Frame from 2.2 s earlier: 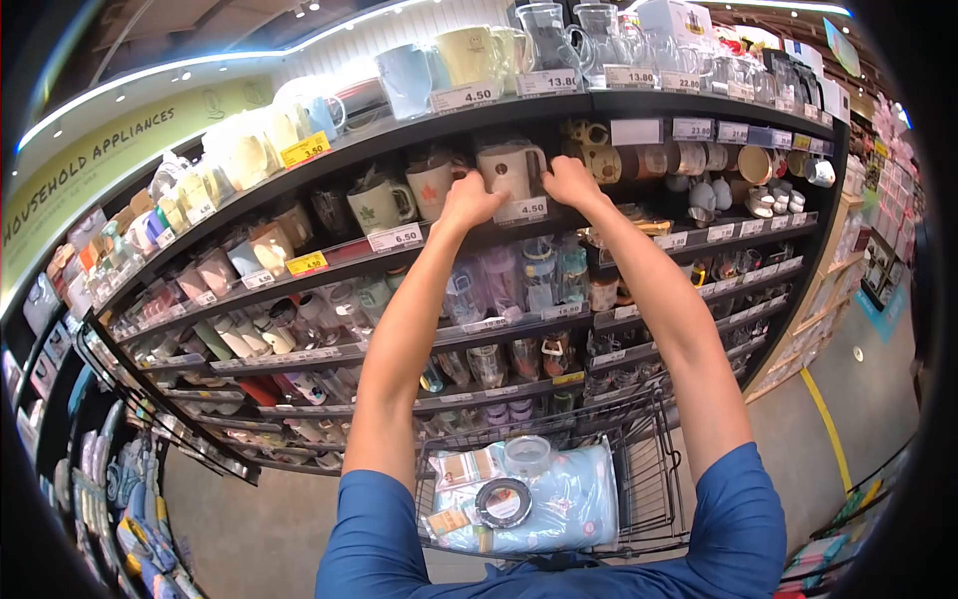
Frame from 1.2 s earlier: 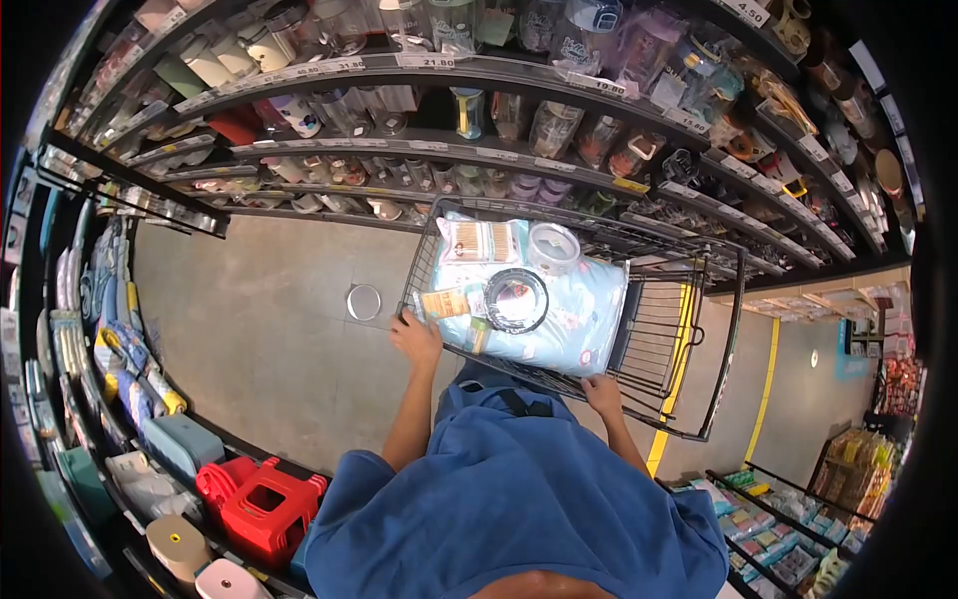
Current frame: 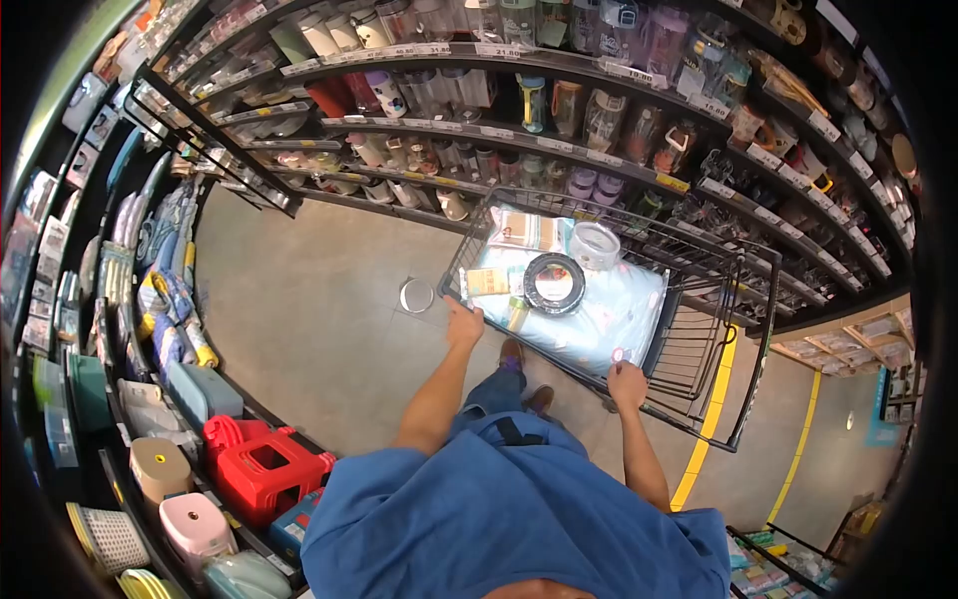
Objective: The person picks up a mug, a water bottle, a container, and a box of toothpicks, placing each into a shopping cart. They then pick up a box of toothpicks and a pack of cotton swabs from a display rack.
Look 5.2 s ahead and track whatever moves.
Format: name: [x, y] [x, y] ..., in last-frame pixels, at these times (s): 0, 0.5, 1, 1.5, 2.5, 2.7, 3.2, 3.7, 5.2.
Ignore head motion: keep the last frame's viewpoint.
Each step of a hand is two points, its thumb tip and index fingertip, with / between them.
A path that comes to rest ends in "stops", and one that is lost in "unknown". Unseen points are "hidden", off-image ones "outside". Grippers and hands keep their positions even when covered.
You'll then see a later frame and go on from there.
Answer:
black wire shopping cart: [606, 307] [594, 311] [556, 310] [518, 302] [511, 289] [502, 289] [475, 284] [443, 275] [335, 227]
left hand: [479, 310]/[443, 297] [466, 311]/[428, 298] [437, 311]/[401, 296] [405, 309]/[371, 295] [387, 305]/[361, 288] [383, 304]/[362, 291] [358, 294]/[343, 284] [339, 282]/[342, 277] [272, 247]/[271, 243]
right hand: [616, 368]/[618, 372] [599, 373]/[602, 377] [565, 373]/[569, 377] [533, 372]/[539, 373] [511, 365]/[515, 370] [507, 360]/[510, 365] [472, 348]/[476, 353] [463, 339]/[470, 344] [317, 277]/[324, 281]

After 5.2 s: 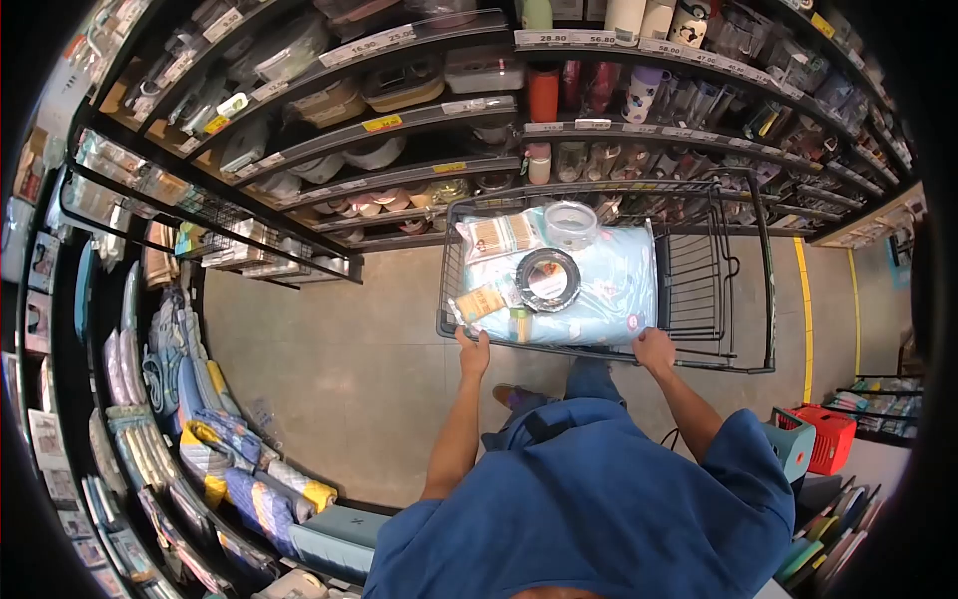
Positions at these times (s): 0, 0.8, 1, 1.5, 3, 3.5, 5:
black wire shopping cart: [603, 273] [532, 266] [524, 268] [496, 263] [504, 256] [502, 259] [511, 261]
small clear round container: [570, 225] [570, 225] [570, 225] [570, 225] [570, 225] [570, 225] [466, 225]
left hand: [485, 333]/[462, 328] [409, 332]/[393, 331] [397, 333]/[384, 332] [381, 330]/[367, 327] [425, 327]/[420, 321] [406, 316]/[408, 319] [452, 243]/[452, 229]
right hand: [640, 341]/[643, 342] [555, 339]/[564, 341] [542, 339]/[549, 342] [523, 336]/[530, 339] [520, 332]/[528, 331] [521, 331]/[530, 332] [479, 244]/[482, 219]

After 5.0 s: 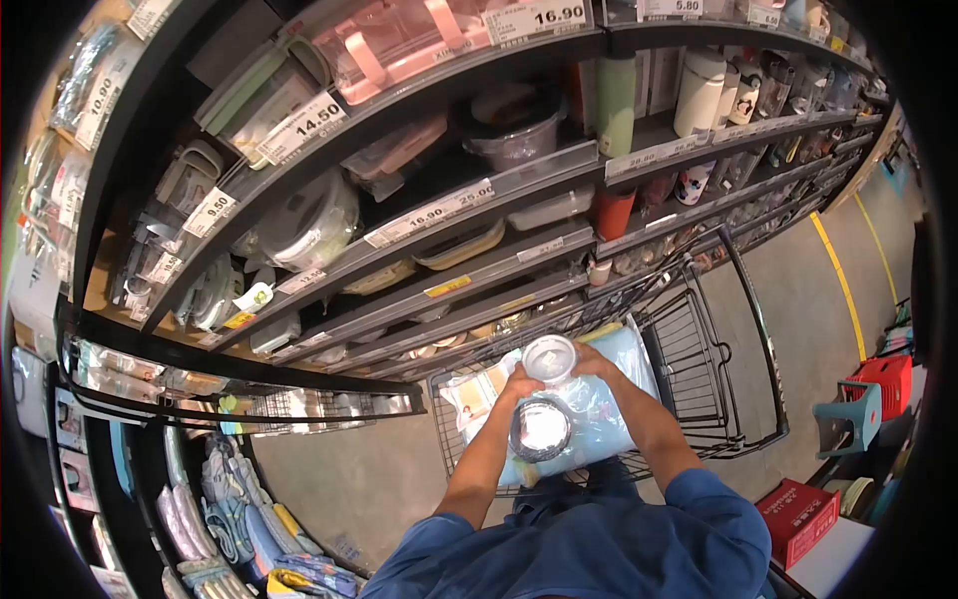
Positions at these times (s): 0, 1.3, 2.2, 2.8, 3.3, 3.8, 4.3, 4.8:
small clear round container: [549, 359] [534, 211] hidden hidden hidden hidden hidden hidden
round container with dark lid: [539, 427] [539, 427] [539, 427] [548, 418] [543, 328] [511, 168] [511, 121] [514, 107]
left hand: [543, 385]/[536, 367] [514, 219]/[498, 216] [517, 460]/[500, 432] [529, 453]/[521, 421] [542, 394]/[489, 335] [524, 243]/[453, 170] [519, 163]/[455, 133] [493, 126]/[455, 122]
right hand: [568, 375]/[561, 346] [557, 209]/[572, 185] [576, 448]/[575, 411] [572, 451]/[574, 411] [584, 388]/[597, 335] [572, 223]/[583, 160] [552, 148]/[564, 105] [543, 115]/[564, 85]

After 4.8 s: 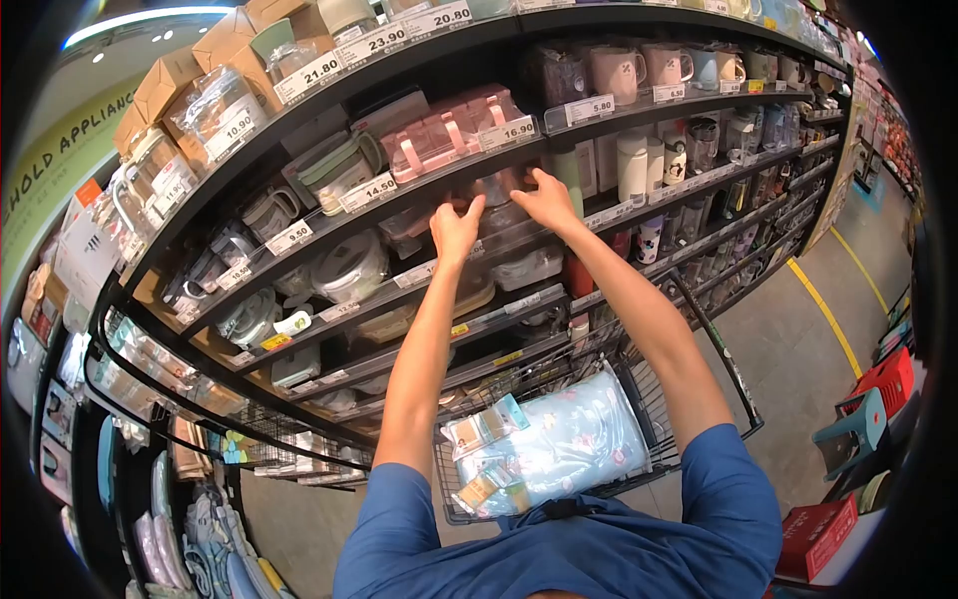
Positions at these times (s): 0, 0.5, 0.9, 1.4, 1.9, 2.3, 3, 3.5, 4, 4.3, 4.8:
black wire shopping cart: [588, 419] [588, 419] [583, 426] [580, 430] [580, 434] [580, 436] [582, 437] [587, 442] [581, 450] [579, 449] [568, 452]
left hand: [483, 203]/[459, 202] [471, 456]/[458, 443] [501, 507]/[495, 505] [495, 502]/[493, 503] [492, 501]/[491, 503] [490, 500]/[488, 502] [492, 503]/[488, 505] [490, 506]/[487, 508] [489, 509]/[486, 511] [486, 508]/[483, 510] [475, 510]/[473, 511]
right hand: [514, 195]/[529, 175] [613, 393]/[613, 385] [582, 482]/[585, 467] [605, 477]/[614, 467] [607, 471]/[612, 470] [606, 475]/[613, 474] [602, 482]/[608, 479] [596, 489]/[602, 487] [586, 501]/[593, 499] [586, 502]/[595, 500] [576, 505]/[587, 502]

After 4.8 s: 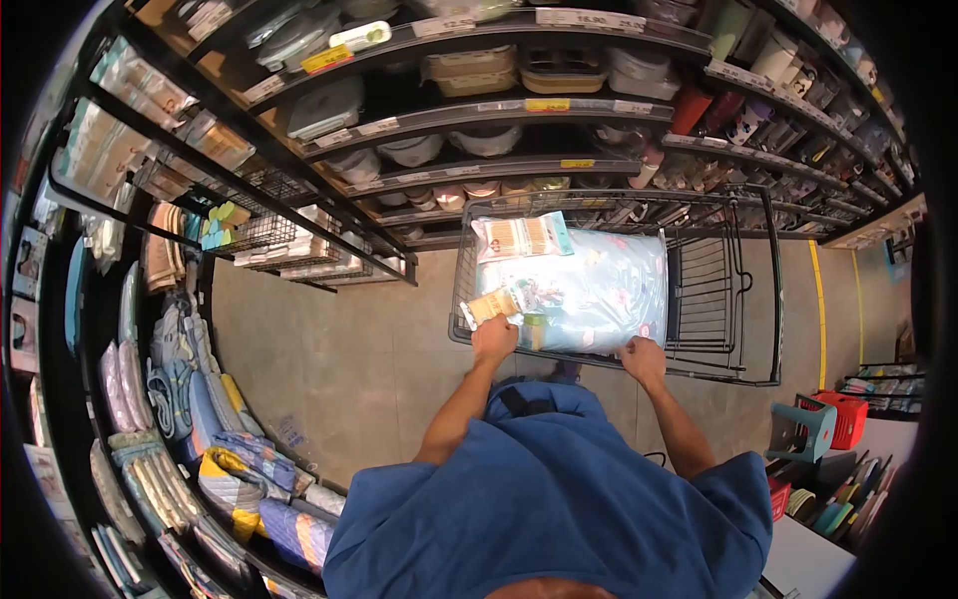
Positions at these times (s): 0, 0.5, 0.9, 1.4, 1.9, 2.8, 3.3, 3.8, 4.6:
black wire shopping cart: [614, 288] [567, 299] [535, 304] [527, 306] [515, 306] [479, 307] [472, 300] [458, 300] [449, 298]
yellow toothpick pack: [493, 305] [493, 305] [493, 305] [493, 305] [493, 305] [493, 305] [493, 305] [493, 305] [444, 334]
left hand: [510, 326]/[504, 327] [468, 334]/[464, 335] [439, 337]/[435, 337] [419, 341]/[415, 339] [408, 344]/[403, 346] [391, 346]/[390, 349] [356, 334]/[355, 337] [345, 319]/[345, 319] [362, 331]/[368, 315]
right hand: [623, 348]/[631, 349] [585, 363]/[592, 362] [556, 368]/[564, 367] [529, 369]/[537, 368] [512, 371]/[520, 373] [506, 370]/[514, 371] [500, 368]/[508, 374] [490, 353]/[494, 353] [376, 334]/[378, 337]

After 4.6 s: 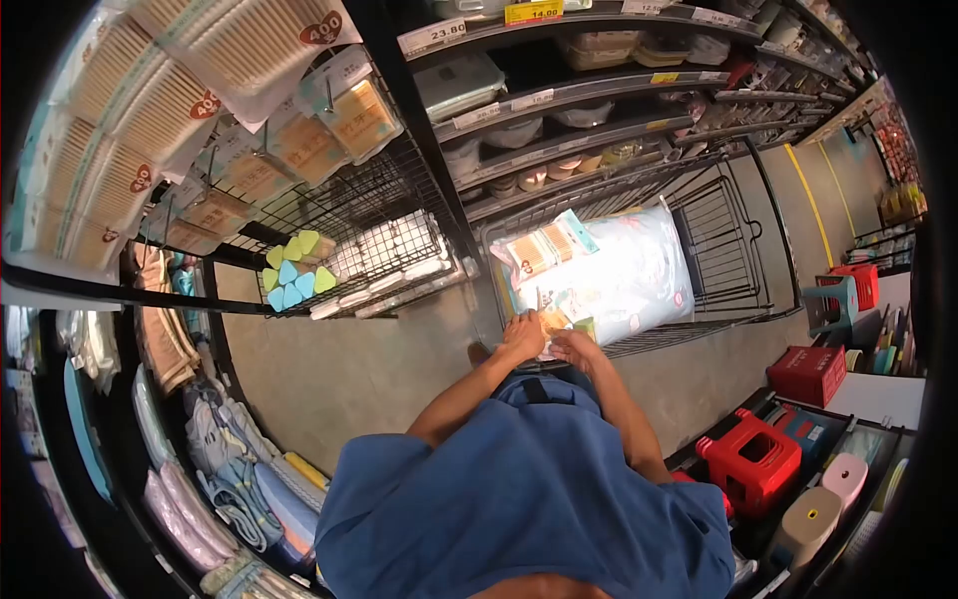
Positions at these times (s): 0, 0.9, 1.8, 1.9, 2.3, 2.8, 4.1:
yellow toothpick pack: [551, 317] [535, 313] [185, 316] [189, 310] [180, 315] [182, 304] hidden
left hand: [538, 332]/[532, 314] [530, 331]/[518, 303] [266, 282]/[231, 267] [265, 276]/[234, 260] [265, 284]/[233, 268] [261, 274]/[230, 259] [483, 354]/[479, 340]
right hand: [556, 329]/[552, 333] [542, 341]/[550, 308] [265, 311]/[248, 237] [260, 308]/[250, 238] [271, 304]/[246, 225] [271, 298]/[253, 219] [629, 307]/[628, 301]

